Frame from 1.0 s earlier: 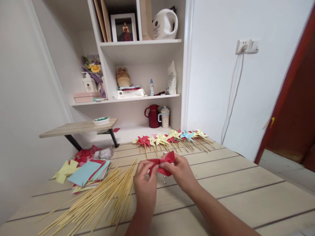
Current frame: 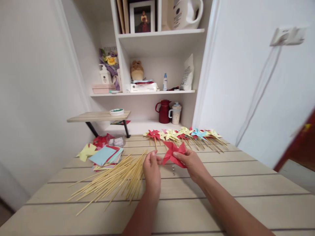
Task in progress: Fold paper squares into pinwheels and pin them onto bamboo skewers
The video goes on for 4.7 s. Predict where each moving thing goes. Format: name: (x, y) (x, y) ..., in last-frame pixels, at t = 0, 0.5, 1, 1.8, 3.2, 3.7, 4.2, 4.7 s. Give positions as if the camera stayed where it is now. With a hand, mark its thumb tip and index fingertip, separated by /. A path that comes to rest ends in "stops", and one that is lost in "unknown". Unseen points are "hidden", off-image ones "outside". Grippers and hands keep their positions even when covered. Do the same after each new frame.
red paper pinwheel: (174, 154) (178, 150) (177, 153) (175, 156) (174, 158) (174, 158) (176, 154) (194, 139)
short bamboo skewer: hidden hidden hidden hidden hidden (139, 171) (143, 167) (165, 166)
left hand: (154, 151)/(158, 151) (146, 150)/(150, 148) (136, 168)/(139, 167) (140, 172)/(140, 174) (140, 179)/(138, 183) (137, 178)/(137, 182) (140, 168)/(141, 171) (169, 159)/(167, 161)
right hand: (173, 153)/(175, 154) (177, 151)/(179, 151) (176, 153)/(177, 154) (174, 156)/(176, 157) (174, 157)/(175, 158) (174, 157)/(175, 158) (177, 153)/(177, 154) (194, 140)/(193, 143)

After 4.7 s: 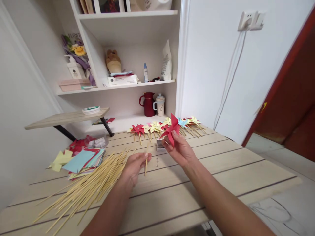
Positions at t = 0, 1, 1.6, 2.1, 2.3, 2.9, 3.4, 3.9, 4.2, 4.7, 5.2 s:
red paper pinwheel: (171, 130) (156, 160) (153, 165) (153, 168) (151, 168) (150, 170) (151, 170) (153, 170) (154, 168) (154, 168) (145, 156)
short bamboo skewer: (147, 161) (142, 162) (141, 161) (146, 165) (147, 165) (147, 166) (147, 166) (147, 168) (147, 170) (147, 171) (140, 173)
left hand: (150, 154)/(149, 156) (137, 164)/(142, 169) (139, 166)/(142, 165) (142, 169)/(144, 170) (141, 171)/(146, 170) (141, 171)/(146, 171) (141, 174)/(147, 172) (138, 177)/(144, 172) (139, 179)/(145, 175) (141, 181)/(146, 177) (141, 167)/(145, 177)
right hand: (171, 131)/(171, 134) (156, 156)/(155, 159) (153, 161)/(152, 163) (155, 162)/(152, 164) (156, 162)/(152, 164) (156, 166)/(150, 166) (154, 165)/(151, 166) (154, 163)/(151, 165) (153, 165)/(153, 160) (153, 165)/(151, 163) (153, 149)/(150, 134)

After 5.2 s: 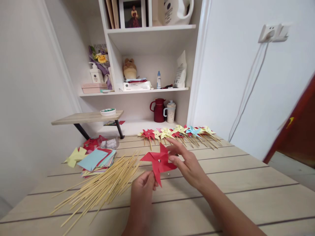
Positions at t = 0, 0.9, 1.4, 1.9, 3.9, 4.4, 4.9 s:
red paper pinwheel: (159, 161) (135, 159) (136, 158) (136, 159) hidden hidden (176, 133)
short bamboo skewer: (152, 178) (137, 182) (141, 180) (140, 180) hidden hidden (181, 142)
left hand: (155, 172)/(158, 183) (142, 167)/(140, 168) (143, 167)/(143, 172) (144, 167)/(143, 173) (147, 171)/(151, 169) stops
right hand: (169, 155)/(166, 139) (150, 180)/(150, 183) (147, 189)/(150, 192) (146, 188)/(149, 190) unknown

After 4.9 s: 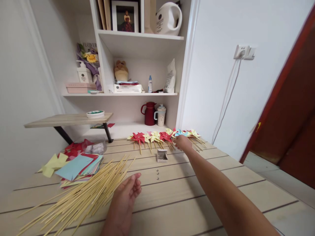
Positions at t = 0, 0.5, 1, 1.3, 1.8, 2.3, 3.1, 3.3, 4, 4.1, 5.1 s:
light blue paper square: (74, 167) (74, 167) (74, 167) (74, 167) (74, 167) (77, 164) (112, 145) (146, 156) (156, 164) (156, 165) (158, 167)
left hand: (136, 178)/(140, 175) (138, 176)/(140, 176) (132, 175)/(137, 176) (91, 159)/(97, 156) (87, 164)/(82, 163) (84, 165)/(82, 168) (107, 142)/(109, 143) (135, 150)/(134, 150) (148, 161)/(146, 159) (147, 161)/(146, 161) (132, 155)/(148, 156)

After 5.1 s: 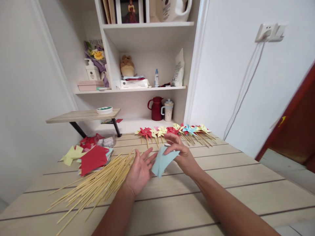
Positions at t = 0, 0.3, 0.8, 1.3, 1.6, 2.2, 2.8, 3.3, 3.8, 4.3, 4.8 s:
light blue paper square: (163, 160) (162, 164) (154, 158) (157, 153) (157, 154) (160, 163) (142, 154) (146, 154) (149, 154) stops
left hand: (139, 148)/(155, 150) (148, 153)/(159, 154) (151, 155)/(151, 154) (146, 150)/(150, 152) (145, 150)/(151, 151) (159, 158)/(160, 155) (141, 150)/(144, 145) (146, 150)/(149, 144) (151, 152)/(152, 144) (153, 154)/(150, 142) (154, 154)/(152, 143)
right hand: (165, 155)/(165, 156) (165, 158)/(164, 161) (168, 145)/(160, 144) (165, 148)/(167, 151) (164, 149)/(167, 152) (162, 154)/(162, 153) (159, 163)/(150, 158) (158, 158)/(156, 160) (158, 157)/(158, 161) (156, 159)/(156, 155) (158, 157)/(158, 163)

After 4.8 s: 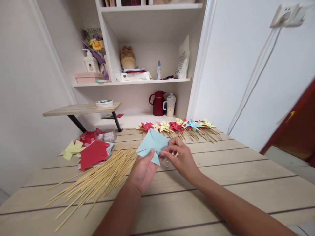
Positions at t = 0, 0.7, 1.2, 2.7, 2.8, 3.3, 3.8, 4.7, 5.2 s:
light blue paper square: (153, 146) (155, 149) (153, 149) (167, 145) (166, 143) (163, 145) (161, 147) (162, 151) (162, 152)
left hand: (157, 148)/(154, 137) (161, 151)/(161, 143) (160, 151)/(159, 145) (148, 143)/(144, 137) (145, 143)/(147, 140) (153, 144)/(162, 145) (160, 149)/(162, 150) (159, 151)/(160, 152) (159, 151)/(159, 153)
right hand: (161, 151)/(161, 157) (161, 151)/(163, 156) (160, 152)/(162, 155) (168, 143)/(168, 147) (168, 144)/(168, 146) (165, 148)/(165, 149) (163, 150)/(165, 153) (163, 150)/(163, 150) (163, 151)/(164, 153)

